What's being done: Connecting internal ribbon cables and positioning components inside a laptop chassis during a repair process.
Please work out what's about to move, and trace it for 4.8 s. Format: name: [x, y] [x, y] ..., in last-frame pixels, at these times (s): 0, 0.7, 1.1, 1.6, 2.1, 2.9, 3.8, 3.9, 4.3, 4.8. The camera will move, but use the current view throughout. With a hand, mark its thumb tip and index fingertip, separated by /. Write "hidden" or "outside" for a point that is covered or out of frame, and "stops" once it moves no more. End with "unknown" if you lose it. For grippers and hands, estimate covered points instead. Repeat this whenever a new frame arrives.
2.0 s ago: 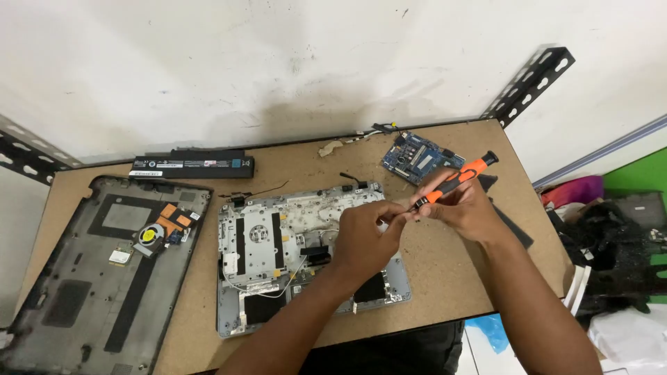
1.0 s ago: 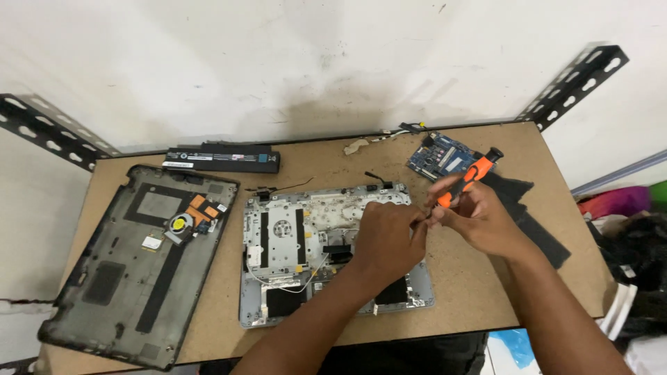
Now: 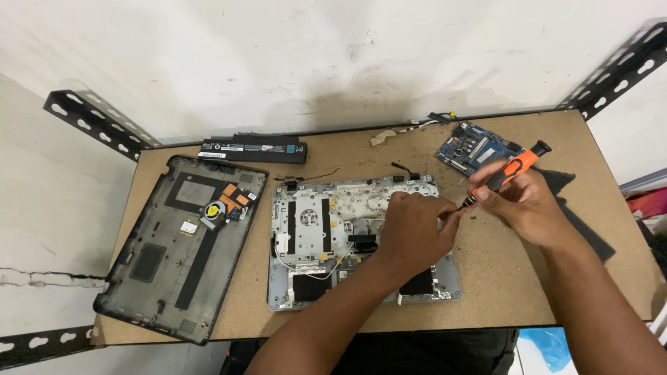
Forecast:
orange and black screwdriver: [504, 175] [505, 175] [514, 169] [505, 156] [513, 153] [502, 160] [491, 165] [492, 164] [489, 164] [486, 169]
left hand: [459, 213]/[451, 227] [459, 214]/[459, 212] [460, 220]/[459, 218] [468, 216]/[468, 212] [478, 215]/[474, 208] [329, 179]/[336, 163] [297, 189]/[298, 168] stops
right hand: [476, 193]/[471, 183] [478, 191]/[475, 175] [484, 188]/[480, 175] [480, 174]/[489, 148] [486, 173]/[493, 150] [481, 179]/[482, 163] [471, 183]/[471, 169] stops

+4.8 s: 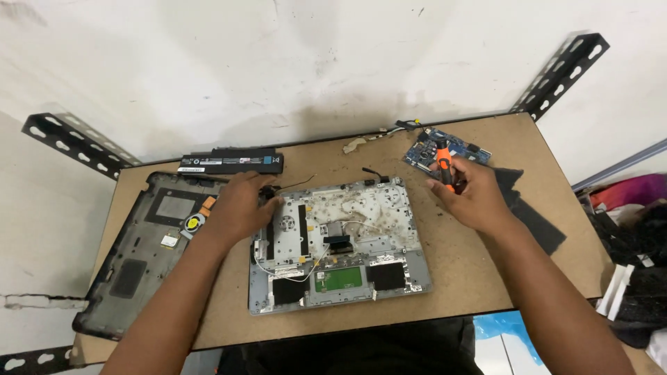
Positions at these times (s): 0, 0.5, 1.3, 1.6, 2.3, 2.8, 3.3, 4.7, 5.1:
orange and black screwdriver: [445, 169] [444, 168] [435, 170] [426, 175] [413, 176] [407, 175] [391, 176] stops
left hand: [276, 196]/[276, 178] [273, 203]/[277, 180] [262, 201]/[271, 179] [263, 203]/[266, 181] [260, 206]/[263, 183] [261, 205]/[263, 185] [259, 203]/[262, 183] [261, 202]/[263, 183] [257, 199]/[253, 179]
right hand: [432, 183]/[435, 168] [430, 184]/[433, 176] [429, 197]/[436, 162] [426, 193]/[431, 162] [418, 187]/[422, 170] [419, 184]/[421, 169] [370, 170]/[365, 162] [370, 185]/[365, 183] [414, 172]/[413, 151]

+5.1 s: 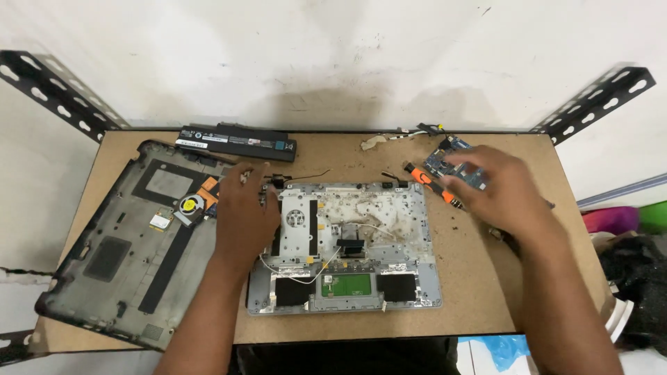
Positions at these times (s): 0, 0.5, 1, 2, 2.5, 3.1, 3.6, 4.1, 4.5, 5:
left hand: [269, 188]/[266, 164] [356, 176]/[357, 160] [257, 197]/[253, 170] [253, 197]/[257, 176] [256, 191]/[255, 176] [257, 192]/[256, 180] [258, 194]/[256, 182] [259, 198]/[252, 192] [256, 202]/[251, 183] [297, 234]/[273, 207]
right hand: [443, 183]/[444, 160] [498, 220]/[500, 187] [381, 215]/[375, 200] [282, 193]/[278, 179] [280, 189]/[279, 181] [280, 189]/[280, 184] stops

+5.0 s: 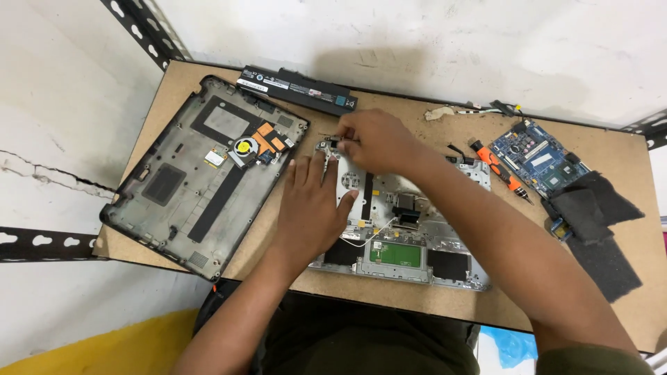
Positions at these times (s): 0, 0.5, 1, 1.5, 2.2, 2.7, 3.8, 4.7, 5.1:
right hand: [339, 147]/[342, 145] [334, 137]/[339, 138] [339, 142]/[349, 143] [339, 143]/[351, 146] [337, 163]/[332, 144] [344, 179]/[333, 139] [343, 177]/[330, 148] [333, 148]/[328, 151] [328, 148]/[327, 145]

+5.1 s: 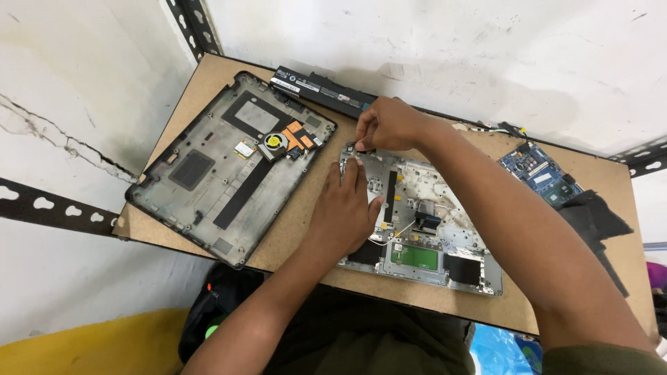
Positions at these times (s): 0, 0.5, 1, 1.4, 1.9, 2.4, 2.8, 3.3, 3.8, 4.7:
left hand: [382, 197]/[358, 169] [382, 198]/[357, 168] [389, 205]/[356, 168] [390, 204]/[357, 167] [389, 204]/[356, 167] [390, 210]/[360, 165] [393, 281]/[370, 200] [394, 279]/[368, 205] [393, 279]/[372, 209] [390, 278]/[375, 213]
right hand: [356, 149]/[355, 146] [359, 138]/[354, 141] [365, 150]/[359, 147] [356, 143]/[353, 142] [356, 144]/[353, 145] [369, 153]/[364, 144] [368, 148]/[365, 143] [369, 146]/[365, 149] [368, 147]/[365, 151] [373, 151]/[361, 142]

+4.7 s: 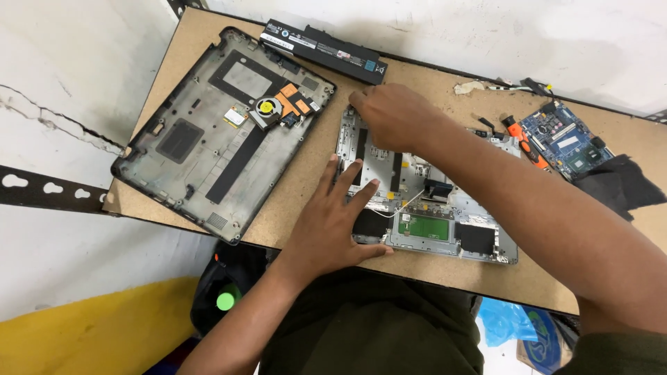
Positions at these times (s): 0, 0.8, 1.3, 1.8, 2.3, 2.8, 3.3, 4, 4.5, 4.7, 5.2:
left hand: [391, 254]/[376, 185] [388, 253]/[374, 184] [390, 254]/[373, 184] [395, 255]/[371, 181] [388, 248]/[374, 183] [384, 247]/[377, 197] [377, 240]/[375, 201] [348, 243]/[356, 180] [352, 236]/[343, 210] [348, 234]/[340, 208] [340, 226]/[330, 201]
right hand: [374, 116]/[361, 106] [369, 116]/[361, 106] [373, 118]/[368, 108] [366, 107]/[367, 109] [386, 103]/[366, 110] [382, 101]/[365, 108] [381, 101]/[365, 108] [379, 102]/[367, 107] [385, 101]/[370, 103] stops

